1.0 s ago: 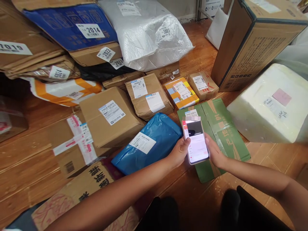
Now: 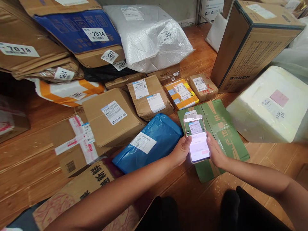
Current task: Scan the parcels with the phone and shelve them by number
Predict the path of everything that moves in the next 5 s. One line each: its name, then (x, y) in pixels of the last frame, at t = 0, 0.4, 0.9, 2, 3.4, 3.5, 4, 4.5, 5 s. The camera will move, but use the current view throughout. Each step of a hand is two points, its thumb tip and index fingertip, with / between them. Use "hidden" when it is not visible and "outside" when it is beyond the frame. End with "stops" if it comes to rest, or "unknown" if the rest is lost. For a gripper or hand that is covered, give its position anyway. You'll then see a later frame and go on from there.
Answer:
smartphone: (197, 140) (197, 139) (202, 153) (199, 153) (196, 152) (196, 153) (196, 154) (198, 155) (199, 157)
left hand: (191, 137)/(203, 134) (188, 134)/(203, 134) (203, 154)/(206, 153) (195, 169)/(197, 139) (195, 174)/(191, 139) (196, 175)/(192, 139) (194, 176)/(193, 140) (194, 173)/(193, 140) (196, 174)/(197, 142)
right hand: (207, 137)/(196, 133) (206, 137)/(196, 136) (198, 133)/(203, 132) (206, 142)/(197, 141) (200, 155)/(195, 149) (202, 148)/(197, 148) (210, 153)/(205, 133) (210, 159)/(200, 134) (203, 163)/(196, 134)

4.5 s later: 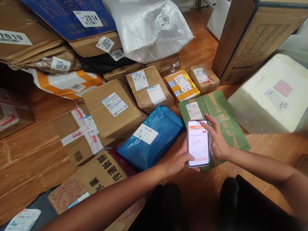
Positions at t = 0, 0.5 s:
right hand: (211, 147)/(200, 122) (203, 150)/(196, 123)

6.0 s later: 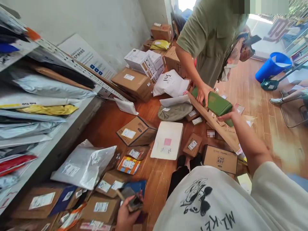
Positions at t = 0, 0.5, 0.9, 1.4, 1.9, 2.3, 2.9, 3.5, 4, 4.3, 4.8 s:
smartphone: (130, 199) (173, 154) (200, 171) (183, 170) (186, 162) (189, 166) (192, 168) stops
flat green cardboard box: (214, 105) (198, 118) stops
left hand: (140, 193)/(139, 190) (178, 160)/(179, 154) (201, 176)/(201, 180) (180, 166)/(183, 168) (184, 161)/(185, 159) (186, 162)/(190, 162) (189, 164)/(193, 163) stops
right hand: (226, 105)/(221, 110) (212, 117)/(207, 120) (211, 168)/(201, 165) (188, 167)/(187, 164) (190, 161)/(185, 160) (194, 164)/(190, 162) (194, 166)/(193, 164) (189, 166)/(191, 163) (187, 169)/(191, 163) (192, 165)/(192, 162) (196, 164)/(194, 164)

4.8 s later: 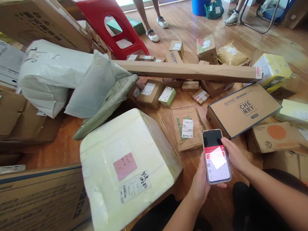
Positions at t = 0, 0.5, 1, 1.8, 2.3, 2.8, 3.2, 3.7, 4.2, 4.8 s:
smartphone: (216, 156) (218, 156) (216, 156) (210, 155) (209, 153) (195, 148) (193, 145) stops
left hand: (204, 154)/(211, 145) (205, 155)/(213, 146) (203, 156)/(208, 144) (197, 155)/(203, 143) (197, 151)/(203, 143) (186, 146)/(195, 143) (185, 142)/(194, 139) (182, 141)/(191, 137) stops
right hand: (221, 138)/(214, 144) (219, 142)/(214, 143) (216, 148)/(214, 136) (218, 169)/(208, 151) (220, 154)/(213, 139) (200, 139)/(195, 144) (200, 137)/(194, 137) (188, 149)/(192, 136) (190, 157)/(192, 138) (191, 157)/(193, 134)

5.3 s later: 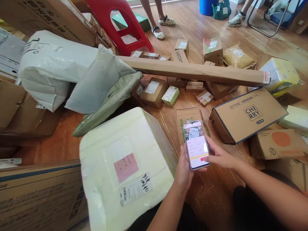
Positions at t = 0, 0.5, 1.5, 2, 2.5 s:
smartphone: (196, 145) (195, 149) (211, 157) (207, 155) (200, 149)
left hand: (185, 144)/(194, 138) (183, 147)/(192, 140) (198, 154)/(206, 146) (195, 152)/(204, 145) (189, 147)/(199, 142)
right hand: (204, 161)/(196, 135) (199, 158)/(193, 141) (214, 140)/(210, 141) (209, 150)/(204, 149) (205, 139)/(198, 144)

